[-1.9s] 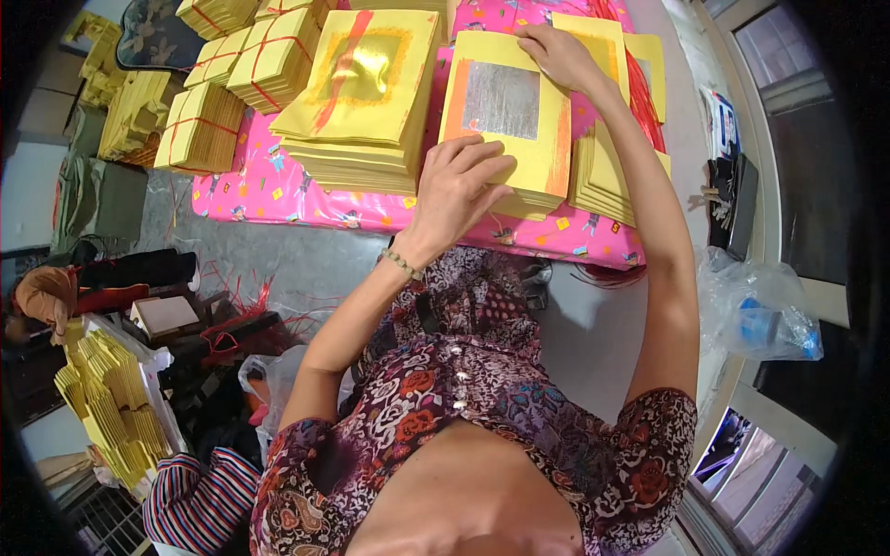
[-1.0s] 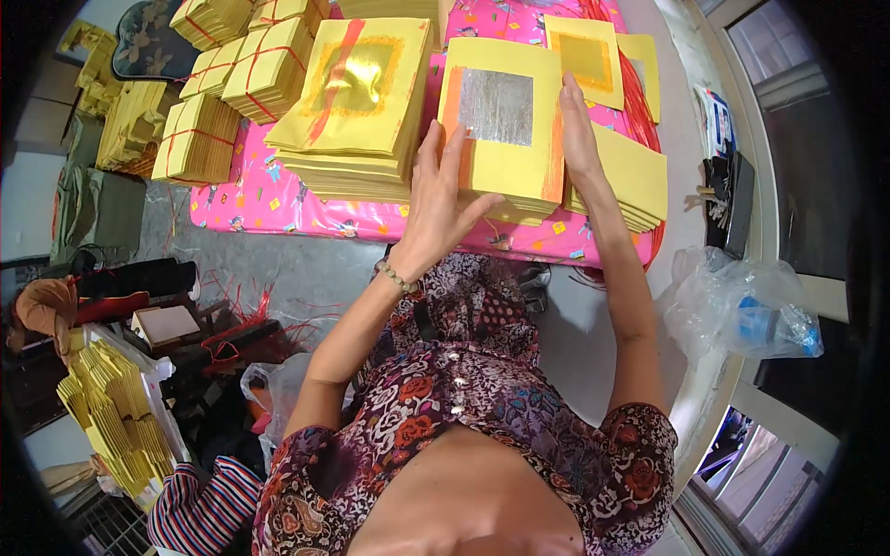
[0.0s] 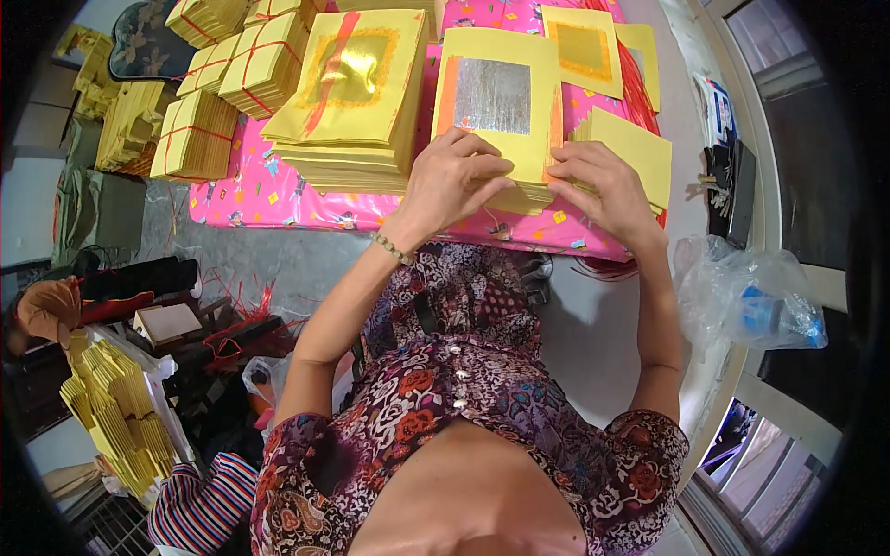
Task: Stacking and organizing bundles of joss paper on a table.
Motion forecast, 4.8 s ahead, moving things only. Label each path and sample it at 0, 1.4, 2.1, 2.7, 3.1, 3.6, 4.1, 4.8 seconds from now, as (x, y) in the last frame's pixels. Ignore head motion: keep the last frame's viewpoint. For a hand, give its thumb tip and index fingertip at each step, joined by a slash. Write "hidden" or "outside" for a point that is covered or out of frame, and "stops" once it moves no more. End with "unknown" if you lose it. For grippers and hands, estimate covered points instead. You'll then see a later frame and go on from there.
yellow joss paper sheet with silver foil: (498, 103) (497, 100) (502, 64) (501, 66) (501, 62) (498, 65) (493, 68) (489, 68)
left hand: (506, 184)/(506, 165) (505, 167)/(501, 159) (526, 142)/(539, 89) unknown
right hand: (556, 188)/(561, 169) (552, 176)/(555, 158) (545, 53)/(551, 48) (527, 31)/(533, 27) (504, 32)/(499, 29) (500, 35)/(491, 32) (496, 37)/(484, 31) (492, 40)/(481, 34)

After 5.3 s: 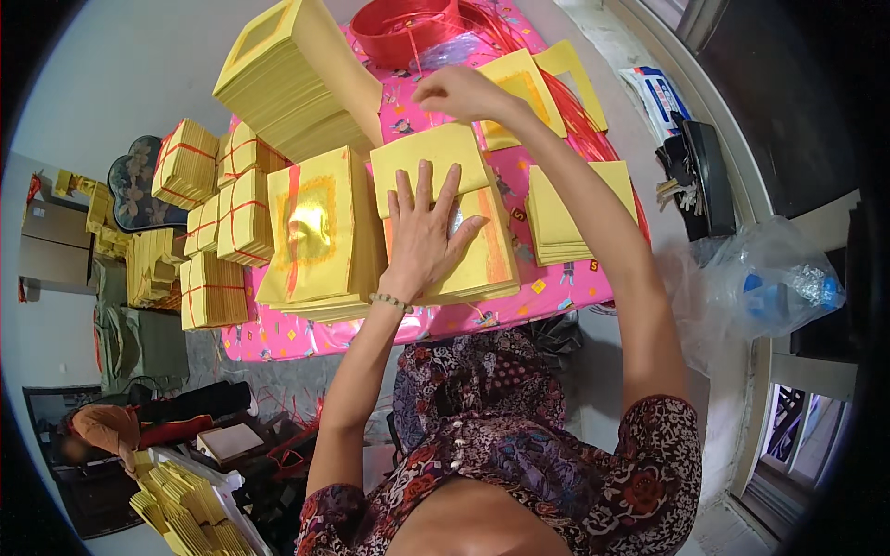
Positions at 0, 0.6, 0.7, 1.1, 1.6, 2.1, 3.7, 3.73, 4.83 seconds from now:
yellow joss paper sheet with silver foil: (428, 164) (434, 158) (435, 160) (432, 163) (431, 163) (433, 163) (443, 147) (450, 148) (588, 199)
right hand: (433, 116)/(426, 110) (483, 168)/(498, 170) (479, 170)/(497, 173) (480, 175)/(499, 178) (481, 224)/(473, 169) (481, 237)/(477, 169) (503, 167)/(501, 137) (509, 164)/(509, 132) (627, 198)/(633, 190)

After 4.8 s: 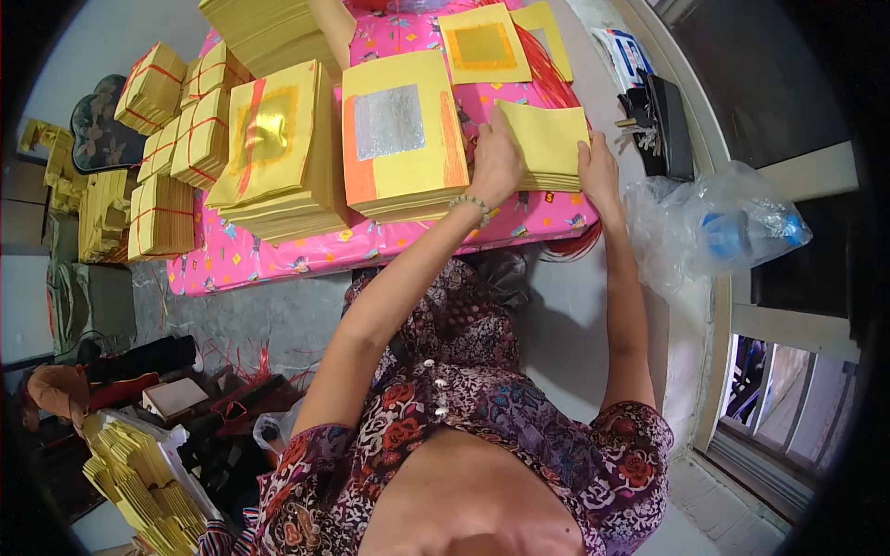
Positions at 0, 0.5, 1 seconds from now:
left hand: (507, 149)/(492, 106) (511, 155)/(496, 120) (517, 164)/(528, 146)

